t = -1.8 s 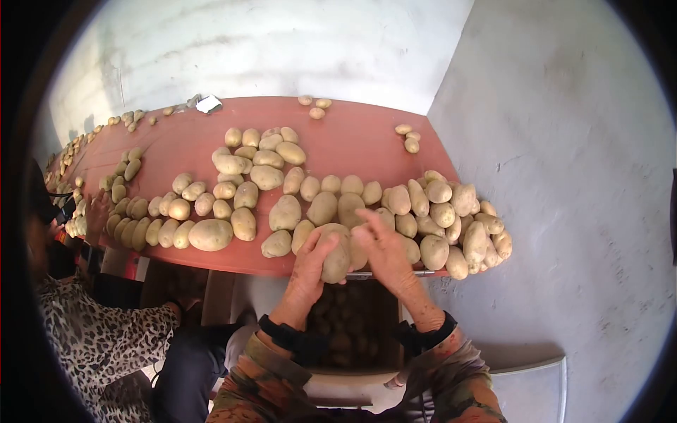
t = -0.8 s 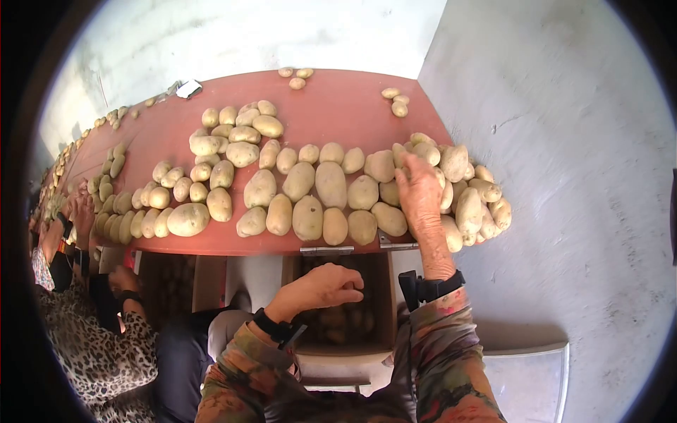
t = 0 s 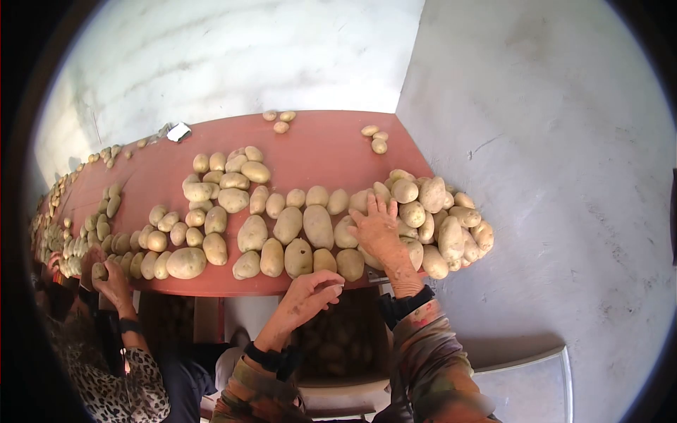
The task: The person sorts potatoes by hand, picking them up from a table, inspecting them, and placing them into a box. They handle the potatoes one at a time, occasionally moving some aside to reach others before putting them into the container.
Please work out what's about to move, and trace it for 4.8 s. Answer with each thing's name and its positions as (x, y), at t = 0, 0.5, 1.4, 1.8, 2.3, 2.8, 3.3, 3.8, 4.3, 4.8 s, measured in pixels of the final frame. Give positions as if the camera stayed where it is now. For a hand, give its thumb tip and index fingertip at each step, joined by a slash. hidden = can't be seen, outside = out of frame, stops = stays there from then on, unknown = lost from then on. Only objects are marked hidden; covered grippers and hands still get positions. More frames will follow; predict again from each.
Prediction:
pinkish tan potato: (361, 201) (362, 202) (299, 273) (303, 283) (317, 320) hidden hidden hidden hidden hidden
oval tan potato: (404, 190) (404, 190) (404, 190) (404, 190) (397, 191) (392, 192) (336, 207) (304, 286) (308, 301) (317, 319)
left hand: (341, 290)/(344, 283) (334, 285)/(338, 280) (279, 248)/(293, 242) (292, 254)/(307, 254) (336, 301)/(336, 303) (340, 319)/(334, 304) (286, 251)/(310, 250) (297, 260)/(319, 261) (317, 276)/(326, 285) (339, 305)/(336, 306)
right hand: (351, 227)/(355, 211) (344, 227)/(353, 216) (308, 246)/(308, 227) (399, 204)/(402, 184) (405, 201)/(407, 188) (395, 207)/(403, 184) (347, 221)/(347, 197) (346, 226)/(346, 207) (387, 219)/(398, 202) (380, 226)/(395, 199)

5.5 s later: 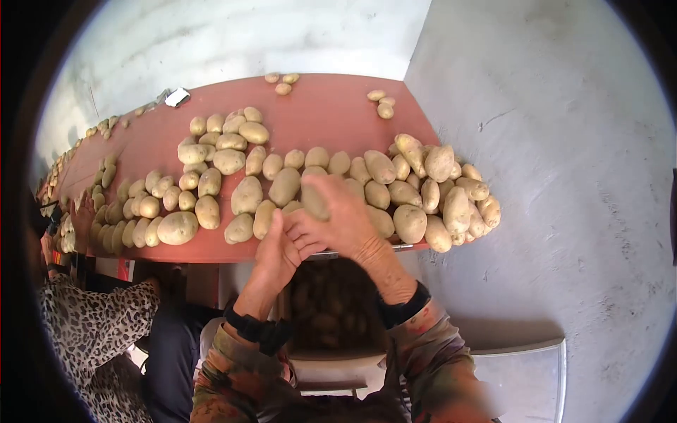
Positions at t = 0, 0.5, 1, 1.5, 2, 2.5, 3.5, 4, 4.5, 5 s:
rounded tan potato: (315, 199) (302, 270) (311, 299) hidden hidden hidden hidden hidden hidden hidden
oblong tan potato: (380, 166) (380, 166) (380, 166) (379, 163) (317, 182) (273, 247) (334, 288) hidden hidden hidden
large knobbly potato: (439, 163) (439, 163) (439, 163) (439, 163) (439, 163) (439, 163) (438, 158) (432, 158) (417, 159) (308, 224)
left hand: (278, 208)/(312, 212) (306, 233)/(319, 239) (338, 276)/(335, 289) (338, 279)/(334, 281) (281, 213)/(306, 210) (260, 210)/(274, 206) (352, 296)/(339, 290) (352, 289)/(345, 287) (340, 255)/(343, 261) (277, 211)/(291, 190)
right hand: (305, 211)/(313, 173) (299, 211)/(308, 183) (364, 183)/(372, 166) (369, 190)/(370, 172) (329, 192)/(326, 168) (283, 260)/(270, 226) (427, 174)/(443, 147) (429, 173)/(442, 145) (413, 179)/(419, 146) (309, 216)/(320, 183)

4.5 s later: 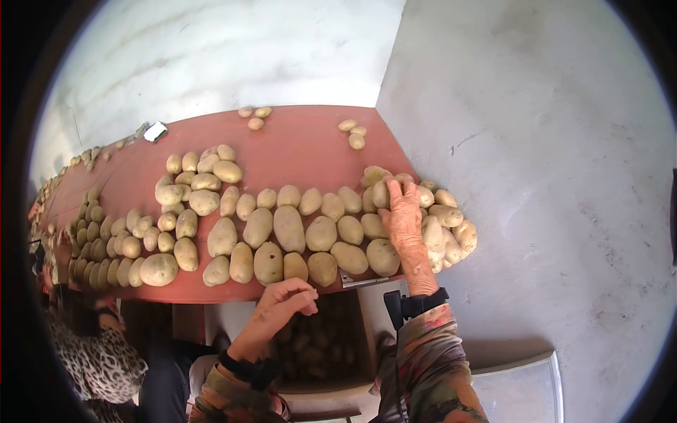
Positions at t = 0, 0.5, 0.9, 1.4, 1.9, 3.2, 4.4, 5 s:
large knobbly potato: (386, 192) (279, 270) (297, 313) (313, 348) hidden hidden hidden hidden
slim tan potato: (402, 227) (402, 227) (402, 227) hidden hidden (317, 325) hidden hidden
large long pale potato: (433, 238) (433, 238) (433, 238) (433, 238) (433, 238) (431, 235) (353, 274) (322, 319)
left hand: (312, 296)/(316, 301) (246, 260)/(260, 235) (296, 293)/(306, 286) (321, 342)/(314, 325) (323, 329)/(322, 316) (333, 338)/(323, 327) (327, 304)/(339, 296) (339, 327)/(334, 316)
right hand: (382, 214)/(387, 180) (276, 263)/(286, 229) (322, 241)/(327, 228) (402, 223)/(407, 216) (402, 221)/(402, 209) (421, 249)/(443, 228) (360, 260)/(350, 242) (356, 260)/(344, 257)

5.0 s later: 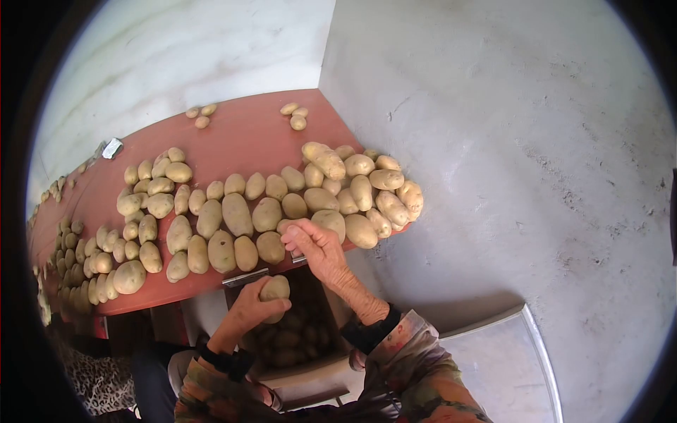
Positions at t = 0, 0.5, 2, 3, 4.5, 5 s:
large long pale potato: (274, 295) (284, 325) hidden hidden hidden hidden
tapered tan potato: (386, 179) (386, 179) (376, 173) (292, 312) hidden hidden
oblong yellowish potato: (410, 198) (410, 198) (410, 198) (410, 198) (298, 281) (291, 311)
left hand: (287, 300)/(285, 291) (290, 318)/(281, 300) (293, 308)/(292, 297) (303, 323)/(293, 311) (290, 284)/(297, 271) (305, 318)/(295, 311)
right hand: (291, 231)/(282, 230) (357, 192)/(358, 184) (374, 188)/(386, 167) (317, 233)/(319, 227) (307, 281)/(295, 262) (374, 210)/(379, 193)

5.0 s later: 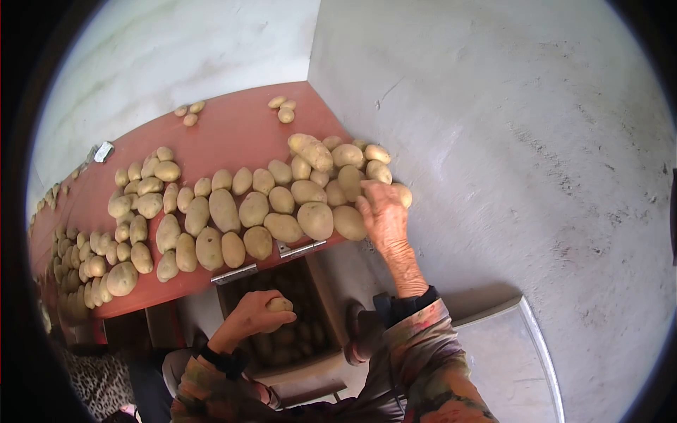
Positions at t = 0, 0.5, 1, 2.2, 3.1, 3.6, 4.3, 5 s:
oval tan potato: (350, 182) (350, 182) (350, 182) (350, 182) (344, 187) (341, 191) (289, 260) hidden
left hand: (293, 314)/(284, 307) (283, 317)/(273, 300) (281, 312)/(273, 298) (283, 312)/(279, 298) (282, 275)/(293, 276) (262, 266)/(278, 268) (231, 248)/(245, 246) (228, 246)/(243, 246)
right hand: (361, 200)/(366, 183) (372, 206)/(377, 184) (374, 199)/(381, 177) (302, 306)/(294, 292) (341, 191)/(341, 182) (340, 195)/(338, 179) (308, 274)/(295, 273) (293, 321)/(293, 318)

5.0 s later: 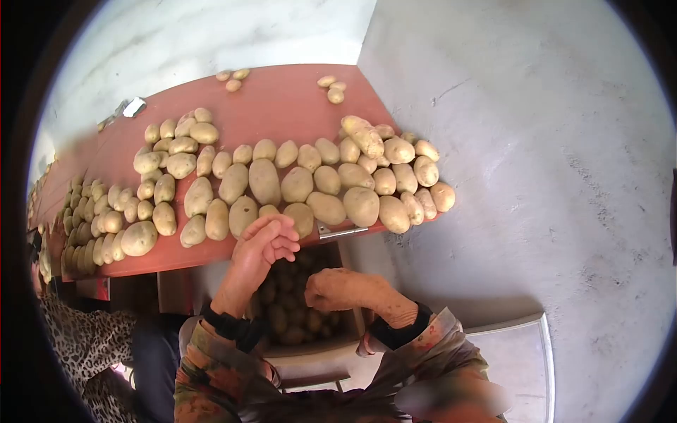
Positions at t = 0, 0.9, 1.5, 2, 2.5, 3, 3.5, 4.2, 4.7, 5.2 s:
plump tan potato: (399, 150) (399, 150) (399, 150) (395, 147) (395, 184) (322, 285) hidden hidden hidden hidden
left hand: (272, 220)/(288, 222) (305, 244)/(316, 245) (318, 257)/(329, 259) (317, 261)/(326, 262) (312, 256)/(321, 258) (311, 250)/(319, 254) (315, 253)/(321, 256) (313, 257)/(321, 259) stops
right hand: (324, 306)/(323, 303) (343, 266)/(334, 255) (403, 159)/(409, 131) (396, 162)/(397, 135) (419, 165)/(405, 165) (322, 282)/(320, 269) (331, 298)/(323, 282) (426, 178)/(432, 168) (420, 174)/(434, 159) (417, 175)/(440, 156)

